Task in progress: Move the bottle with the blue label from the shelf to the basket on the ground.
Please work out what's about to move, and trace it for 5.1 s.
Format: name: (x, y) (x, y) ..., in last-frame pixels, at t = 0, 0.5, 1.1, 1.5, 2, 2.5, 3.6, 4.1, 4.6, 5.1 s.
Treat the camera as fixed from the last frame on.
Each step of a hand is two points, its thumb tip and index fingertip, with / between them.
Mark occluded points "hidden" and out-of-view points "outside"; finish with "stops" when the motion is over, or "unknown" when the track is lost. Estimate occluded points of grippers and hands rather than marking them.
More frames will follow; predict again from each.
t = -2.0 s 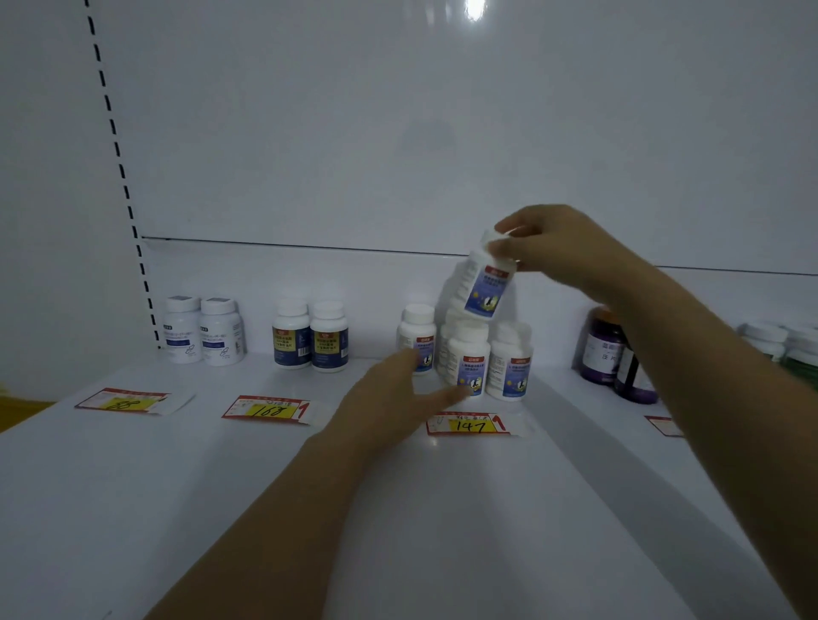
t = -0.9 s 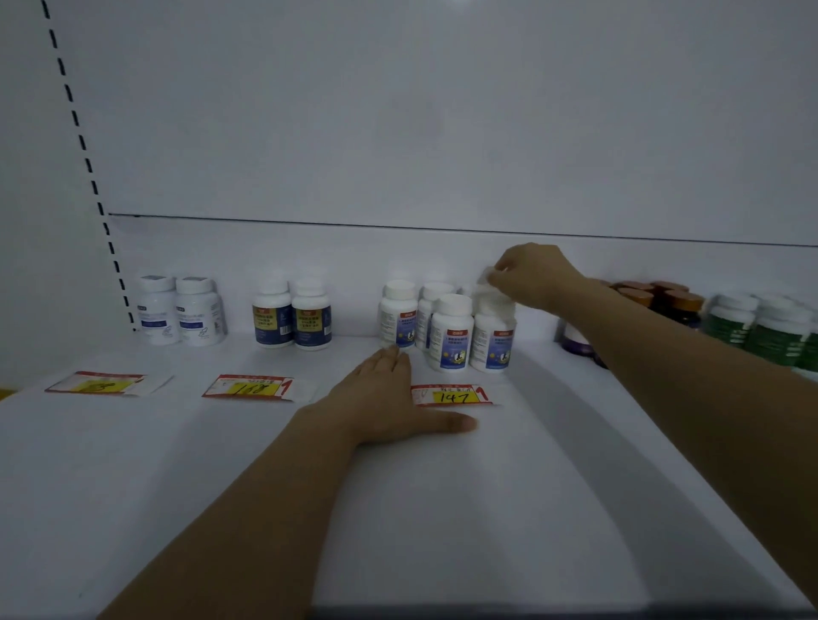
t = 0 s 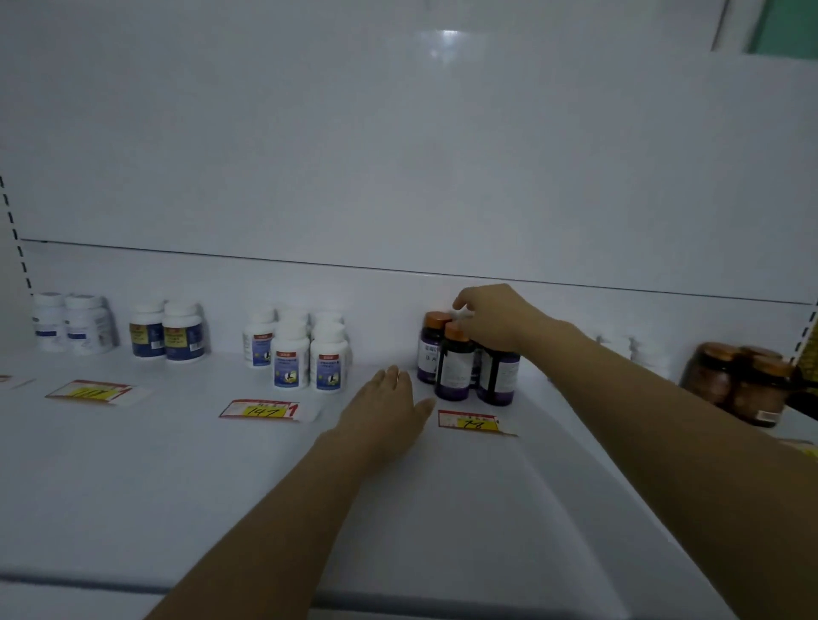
purple bottle with orange cap: (455, 363) (454, 368) (436, 337) (444, 350) (468, 326) (477, 354) outside outside outside outside
left hand: (431, 396)/(403, 364) (422, 409)/(403, 383) (451, 380)/(440, 357) (446, 391)/(455, 385) (452, 373)/(426, 348) (426, 402)/(397, 377) outside unknown
right hand: (456, 317)/(455, 302) (451, 331)/(449, 323) (424, 288)/(434, 286) (422, 299)/(448, 318) (449, 287)/(454, 275) (452, 313)/(469, 305) outside outside outside outside

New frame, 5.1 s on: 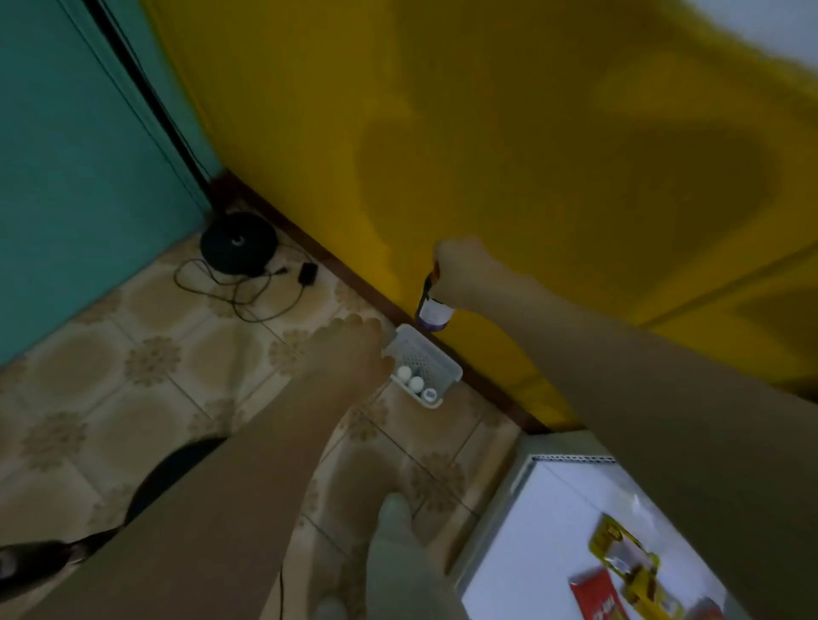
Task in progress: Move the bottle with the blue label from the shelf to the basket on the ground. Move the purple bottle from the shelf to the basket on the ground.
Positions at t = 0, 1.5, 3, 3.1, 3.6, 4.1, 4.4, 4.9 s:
purple bottle with orange cap: (436, 306) (385, 360) hidden hidden hidden hidden hidden hidden
left hand: (392, 350)/(370, 331) (373, 366)/(365, 355) unknown
right hand: (447, 278)/(448, 278) (390, 344)/(392, 333) unknown

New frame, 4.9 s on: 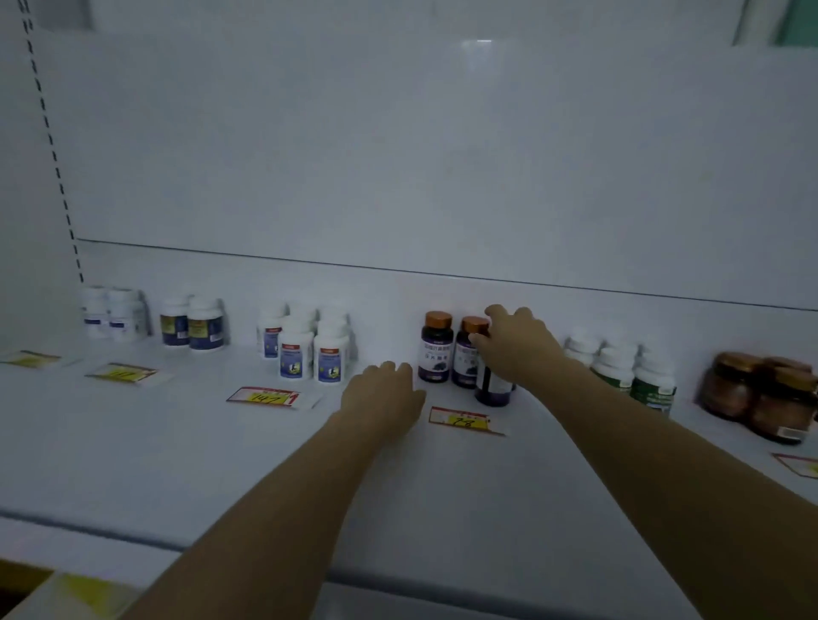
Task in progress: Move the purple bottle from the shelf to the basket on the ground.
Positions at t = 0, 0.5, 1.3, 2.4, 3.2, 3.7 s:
purple bottle with orange cap: (493, 375) (495, 372) (451, 349) (466, 346) (427, 346) outside
left hand: (422, 385)/(403, 371) (428, 403)/(414, 378) (473, 398)/(457, 360) (461, 396)/(434, 371) (383, 395)/(351, 375) outside
right hand: (475, 330)/(489, 314) (494, 338)/(498, 327) (473, 314)/(462, 304) (456, 311)/(462, 296) (399, 313)/(418, 304) outside

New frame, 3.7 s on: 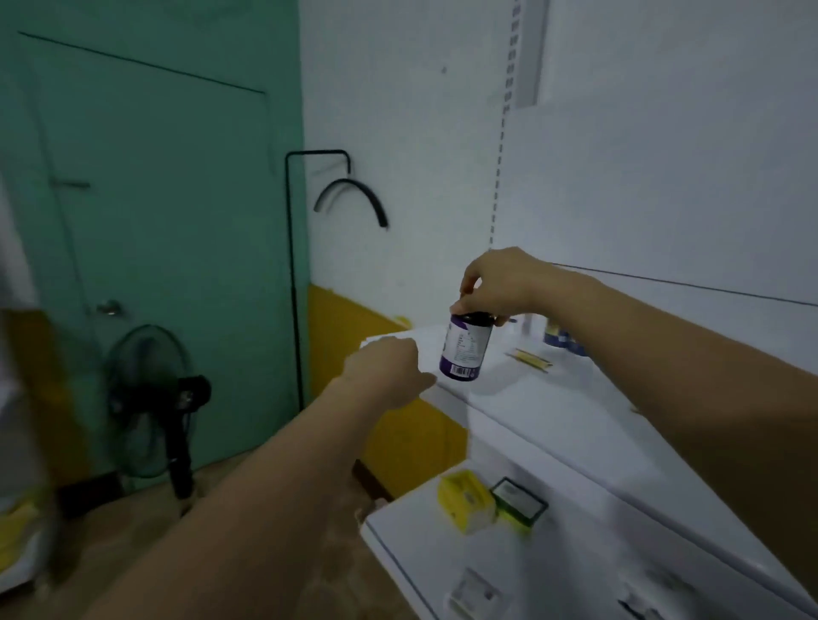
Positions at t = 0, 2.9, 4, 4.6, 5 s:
purple bottle with orange cap: (465, 343) (373, 520) (313, 374) hidden hidden
left hand: (434, 370)/(409, 365) (350, 522)/(350, 518) (343, 324)/(340, 322) (418, 298)/(434, 290) outside/(743, 602)
right hand: (452, 307)/(466, 303) (368, 511)/(370, 513) (359, 306)/(364, 302) (447, 275)/(469, 271) unknown

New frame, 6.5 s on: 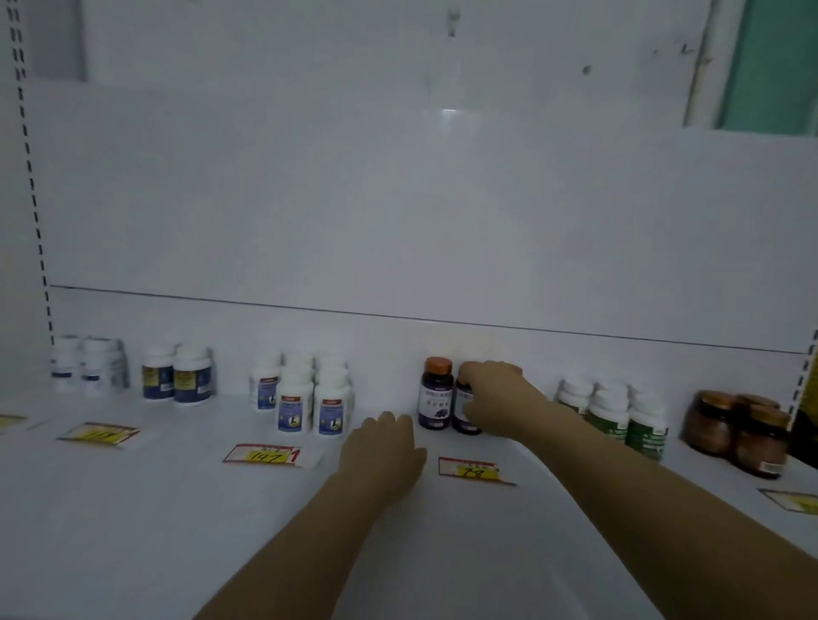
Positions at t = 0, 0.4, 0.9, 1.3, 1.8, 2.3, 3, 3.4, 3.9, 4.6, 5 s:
purple bottle with orange cap: (436, 392) (435, 397) (427, 402) (430, 390) (439, 389) (438, 390) (432, 382) (431, 383) (430, 382) (400, 364) (392, 357)
left hand: (426, 442)/(405, 428) (424, 451)/(405, 421) (426, 439)/(393, 404) (437, 432)/(422, 403) (451, 432)/(432, 404) (455, 437)/(436, 401) (454, 422)/(423, 387) (452, 420)/(419, 387) (446, 420)/(421, 384) (405, 393)/(391, 353) (408, 386)/(390, 345)
right hand: (469, 398)/(462, 385) (433, 363)/(429, 345) (423, 362)/(417, 363) (415, 337)/(420, 332) (447, 339)/(435, 341) (441, 341)/(437, 339) (446, 337)/(440, 332) (441, 340)/(433, 331) (444, 339)/(432, 334) (404, 370)/(407, 322) (390, 364)/(399, 311)

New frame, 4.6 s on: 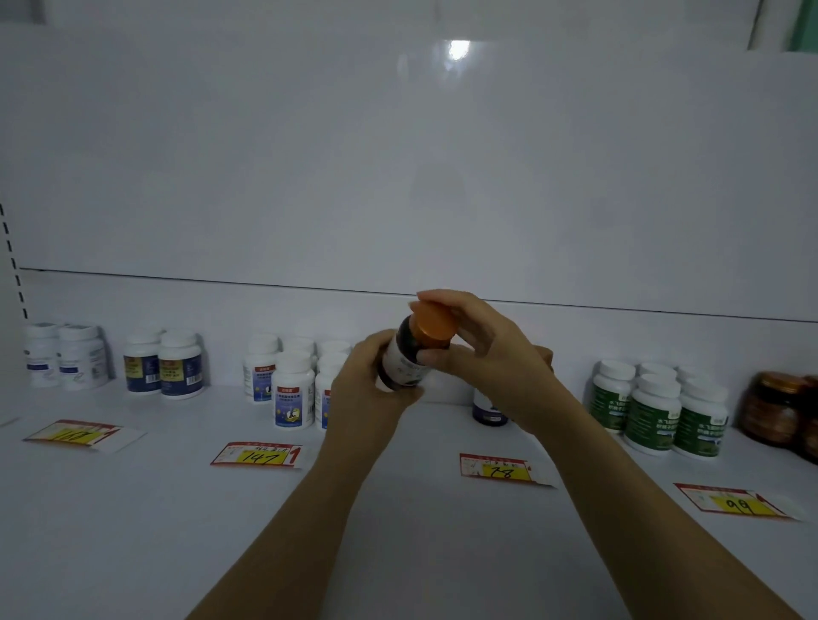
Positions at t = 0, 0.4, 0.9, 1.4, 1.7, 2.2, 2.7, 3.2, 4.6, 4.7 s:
purple bottle with orange cap: (414, 348) (394, 340) (460, 396) (443, 378) (432, 361) (436, 377) (446, 362) stops
purple bottle with orange cap: (487, 405) (487, 405) (487, 405) (487, 405) (487, 405) (487, 405) (482, 386) (470, 373) stops
left hand: (420, 382)/(402, 336) (423, 373)/(400, 325) (451, 373)/(461, 405) (459, 420)/(439, 384) (442, 431)/(413, 397) (429, 446)/(412, 413) (429, 446)/(415, 412) (484, 439)/(462, 380) (490, 426)/(481, 388) (490, 423)/(470, 382)
right hand: (418, 355)/(422, 296) (402, 347)/(411, 281) (443, 339)/(456, 364) (437, 342)/(446, 329) (439, 335)/(441, 326) (446, 346)/(452, 333) (480, 351)/(476, 337) (468, 321)/(477, 320) (485, 329)/(468, 312) (475, 326)/(461, 311)

